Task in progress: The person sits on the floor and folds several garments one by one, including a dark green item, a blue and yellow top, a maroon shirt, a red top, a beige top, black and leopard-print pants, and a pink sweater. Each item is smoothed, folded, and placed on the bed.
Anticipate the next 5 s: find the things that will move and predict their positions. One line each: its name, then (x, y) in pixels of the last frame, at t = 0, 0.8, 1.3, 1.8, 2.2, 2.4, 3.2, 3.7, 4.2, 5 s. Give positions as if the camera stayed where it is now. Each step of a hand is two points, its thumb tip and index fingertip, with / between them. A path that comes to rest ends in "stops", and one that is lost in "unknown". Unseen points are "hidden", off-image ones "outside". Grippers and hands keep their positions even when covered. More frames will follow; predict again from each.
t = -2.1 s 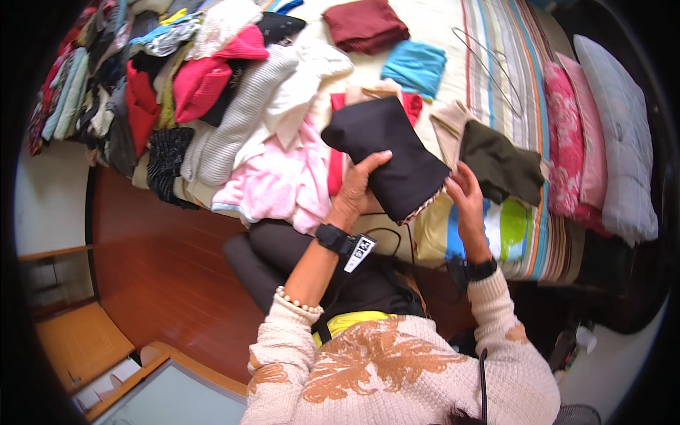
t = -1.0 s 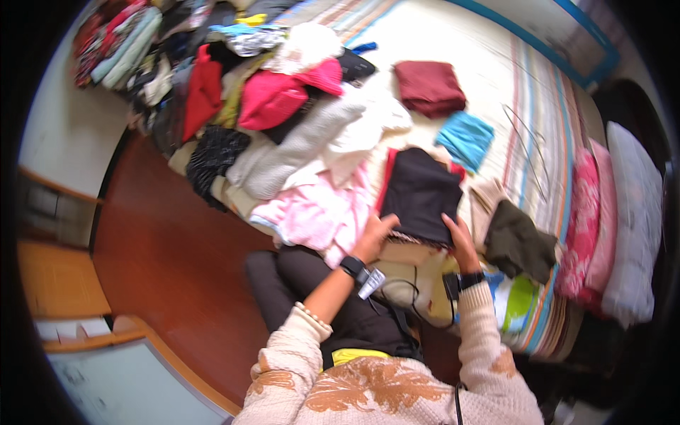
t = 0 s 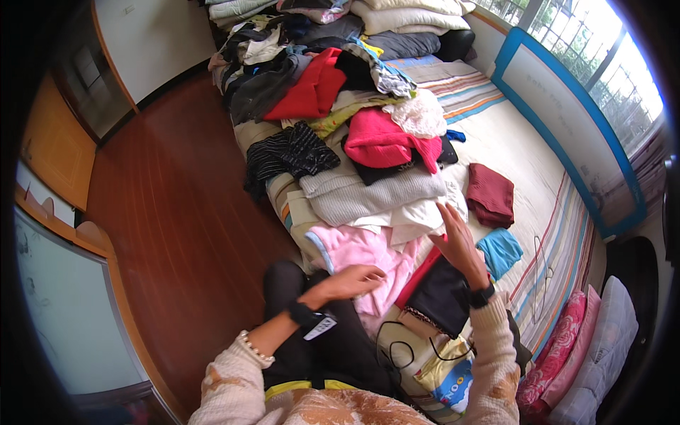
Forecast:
bright pink knit sweater: (387, 140) (408, 122) (406, 223) (316, 334) (313, 325) (312, 326) (310, 296) (321, 324) (313, 313) (323, 306)
left hand: (379, 285)/(384, 277) (255, 291)/(259, 282) (311, 282)/(298, 233) (241, 353)/(247, 337) (250, 342)/(258, 345) (221, 307)/(238, 304) (269, 354)/(271, 347) (275, 399)/(279, 389) (255, 295)/(251, 286) (269, 286)/(255, 267)
right hand: (430, 237)/(439, 204) (419, 112)/(416, 107) (547, 143)/(534, 115) (422, 288)/(414, 271) (389, 309)/(396, 310) (406, 272)/(400, 278) (369, 316)/(372, 297) (404, 338)/(400, 326) (354, 270)/(351, 262) (355, 259)/(356, 251)

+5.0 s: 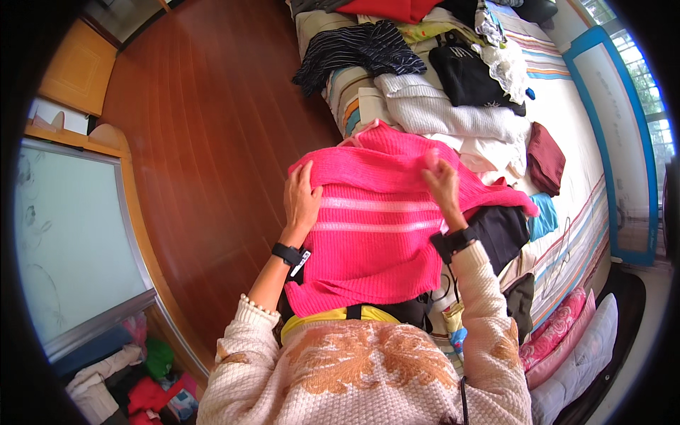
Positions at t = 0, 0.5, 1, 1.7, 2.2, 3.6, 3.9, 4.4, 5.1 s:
bright pink knit sweater: (376, 218) (360, 216) (363, 213) (367, 209) (362, 200) (362, 213) (363, 210) (365, 216) (369, 241)
left hand: (317, 186)/(306, 162) (278, 211)/(267, 199) (273, 179)/(280, 183) (273, 157)/(273, 153) (422, 185)/(431, 165) (260, 162)/(294, 158) (282, 173)/(291, 169) (302, 300)/(294, 286) (296, 346)/(296, 334)
right hand: (420, 174)/(422, 166) (459, 225)/(454, 210) (439, 162)/(447, 146) (464, 158)/(473, 146) (499, 191)/(503, 197) (368, 189)/(364, 169) (442, 173)/(456, 166) (431, 251)/(439, 240) (455, 317)/(454, 292)

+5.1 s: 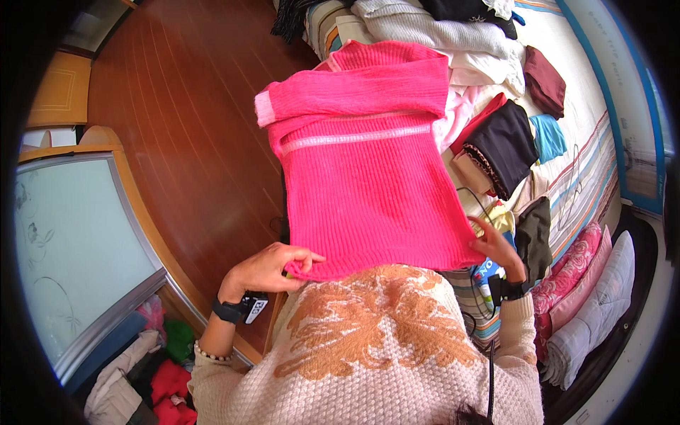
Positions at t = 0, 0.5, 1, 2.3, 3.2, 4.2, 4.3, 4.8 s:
bright pink knit sweater: (367, 159) (358, 130) (359, 151) (367, 139) (365, 138) (366, 173) stops
left hand: (300, 285)/(298, 272) (296, 186)/(301, 173) (284, 223)/(289, 218) (278, 122)/(277, 117) (309, 154)/(292, 129) (328, 171)/(319, 138) (338, 172)/(333, 139) (338, 175)/(333, 143)
right hand: (472, 242)/(467, 215) (447, 152)/(442, 163) (451, 188)/(450, 178) (453, 107)/(448, 101) (420, 143)/(416, 129) (405, 170)/(421, 134) (394, 176)/(406, 140) (449, 92)/(450, 65)

